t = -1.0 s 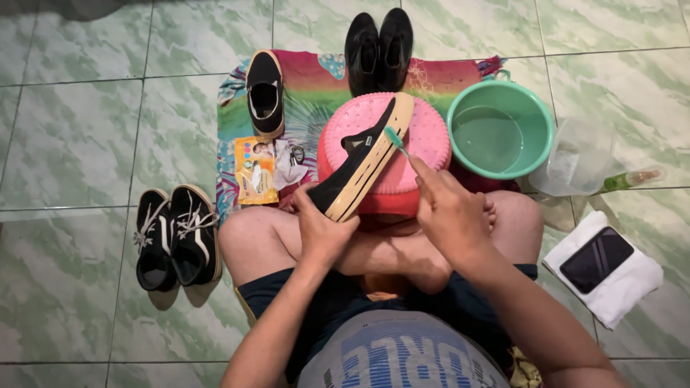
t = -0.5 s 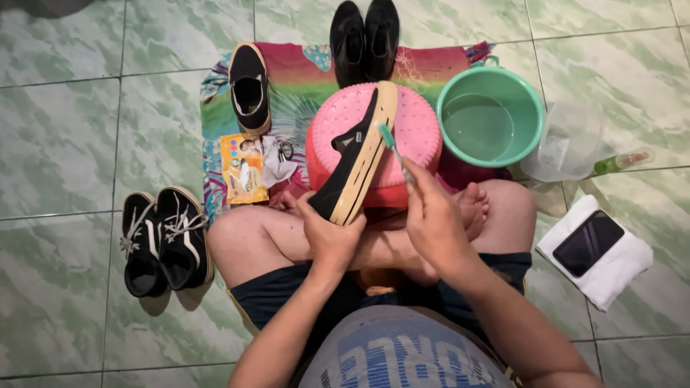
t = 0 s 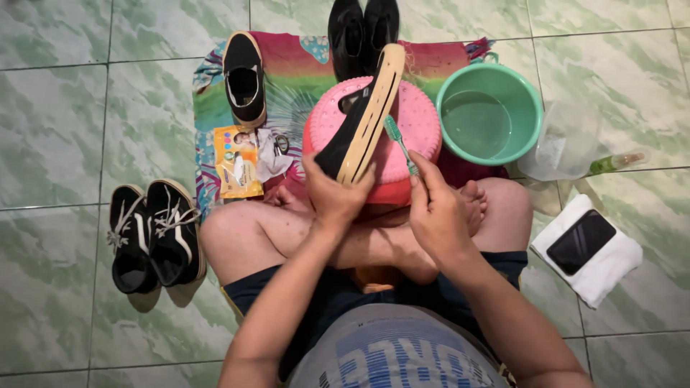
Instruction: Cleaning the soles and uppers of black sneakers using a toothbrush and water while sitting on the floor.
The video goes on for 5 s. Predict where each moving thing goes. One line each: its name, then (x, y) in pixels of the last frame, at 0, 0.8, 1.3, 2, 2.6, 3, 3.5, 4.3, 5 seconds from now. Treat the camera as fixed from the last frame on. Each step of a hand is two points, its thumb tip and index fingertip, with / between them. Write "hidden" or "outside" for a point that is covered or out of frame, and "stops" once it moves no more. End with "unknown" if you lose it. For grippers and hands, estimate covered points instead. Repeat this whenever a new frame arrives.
black slip-on sneaker with tan sole: (362, 116) (373, 103) (371, 103) (366, 106) (366, 101) (367, 103) stops
green toothbrush: (405, 154) (401, 123) (402, 122) (412, 76) (404, 88) (385, 152) (390, 124) (368, 169) (386, 118)
right hand: (418, 177)/(412, 148) (408, 144)/(403, 125) (406, 146)/(403, 128) (418, 98)/(412, 83) (410, 115)/(404, 99) (394, 175)/(387, 157) (393, 151)/(387, 135) (378, 189)/(368, 177) (391, 147)/(385, 131)

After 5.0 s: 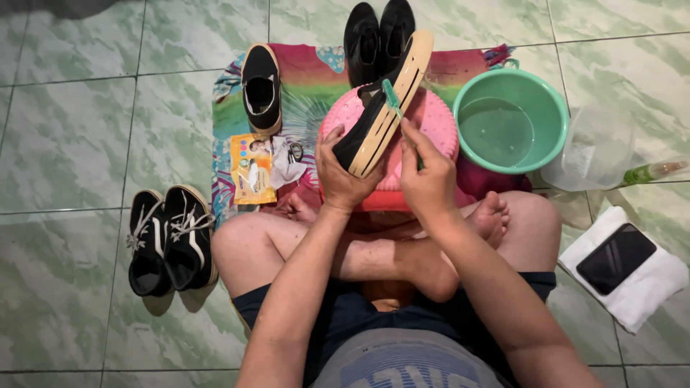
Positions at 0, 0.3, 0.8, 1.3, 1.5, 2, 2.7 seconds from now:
green toothbrush: (400, 116) (393, 176) (405, 168) (427, 125) (426, 82) (410, 149) (379, 186)
right hand: (406, 147)/(399, 129) (400, 190)/(394, 177) (410, 182)/(403, 169) (429, 145)/(426, 128) (429, 108)/(425, 89) (416, 169)/(411, 154) (394, 208)/(382, 184)

